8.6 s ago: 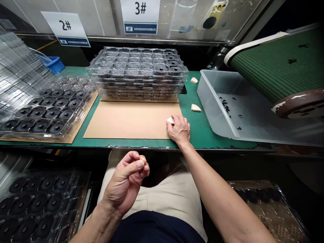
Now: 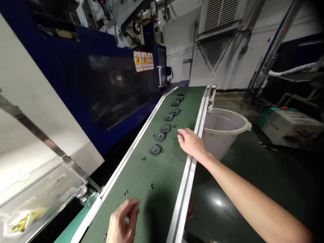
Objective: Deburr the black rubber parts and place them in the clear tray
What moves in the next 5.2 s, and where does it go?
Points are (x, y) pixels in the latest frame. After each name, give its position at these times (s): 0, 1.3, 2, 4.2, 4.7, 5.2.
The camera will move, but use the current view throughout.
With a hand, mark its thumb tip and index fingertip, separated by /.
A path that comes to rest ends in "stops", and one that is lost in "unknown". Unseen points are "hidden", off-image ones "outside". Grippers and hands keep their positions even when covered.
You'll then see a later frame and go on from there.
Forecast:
black rubber disc: (160, 136) outside hidden hidden hidden hidden
black rubber disc: (166, 129) (117, 213) hidden hidden hidden hidden
black rubber disc: (169, 117) (106, 191) hidden hidden hidden hidden
right hand: (179, 136)/(178, 132) (113, 195)/(118, 186) unknown

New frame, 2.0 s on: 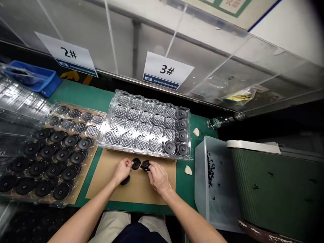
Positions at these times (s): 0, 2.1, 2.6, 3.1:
right hand: (149, 169)/(149, 168) outside outside outside

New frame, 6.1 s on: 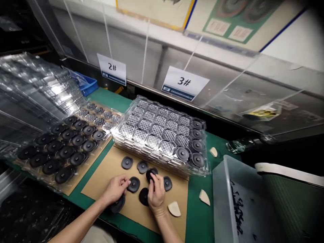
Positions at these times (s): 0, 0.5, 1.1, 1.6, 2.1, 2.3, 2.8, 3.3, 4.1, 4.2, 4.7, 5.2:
cream wedge sponge: (174, 209) (174, 209) (174, 209) (174, 209) (174, 209) (178, 211) (176, 210) (158, 240) outside outside outside outside
black rubber disc: (117, 203) (117, 204) (112, 225) outside outside outside outside outside outside outside outside outside
black rubber disc: (152, 175) (158, 181) (160, 199) stops
left hand: (131, 180)/(129, 187) (129, 182)/(127, 187) (115, 202)/(117, 199) outside outside outside outside outside outside outside outside outside
right hand: (153, 182)/(151, 174) (161, 187)/(165, 177) (142, 240)/(142, 226) outside outside (181, 229)/(185, 214) (183, 225)/(180, 209) outside outside outside outside outside

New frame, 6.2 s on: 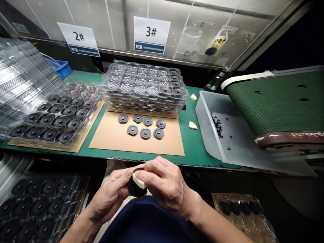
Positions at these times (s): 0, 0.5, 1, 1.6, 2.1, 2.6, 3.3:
cream wedge sponge: (139, 179) (142, 172) (144, 166) (140, 165) (136, 168) (126, 184) (138, 160)
black rubber disc: (137, 185) (137, 181) (136, 176) (133, 174) (129, 163) (132, 183) (129, 168)
left hand: (133, 169)/(145, 164) (132, 169)/(142, 163) (129, 168)/(136, 159) (127, 168)/(133, 159) (126, 171)/(122, 153) (127, 167)/(136, 165) (121, 173)/(124, 155)
right hand: (146, 181)/(136, 177) (147, 176)/(139, 172) (146, 170)/(143, 173) (143, 168)/(140, 170) (135, 168)/(138, 177) (134, 181)/(126, 179) (139, 163)/(136, 162)

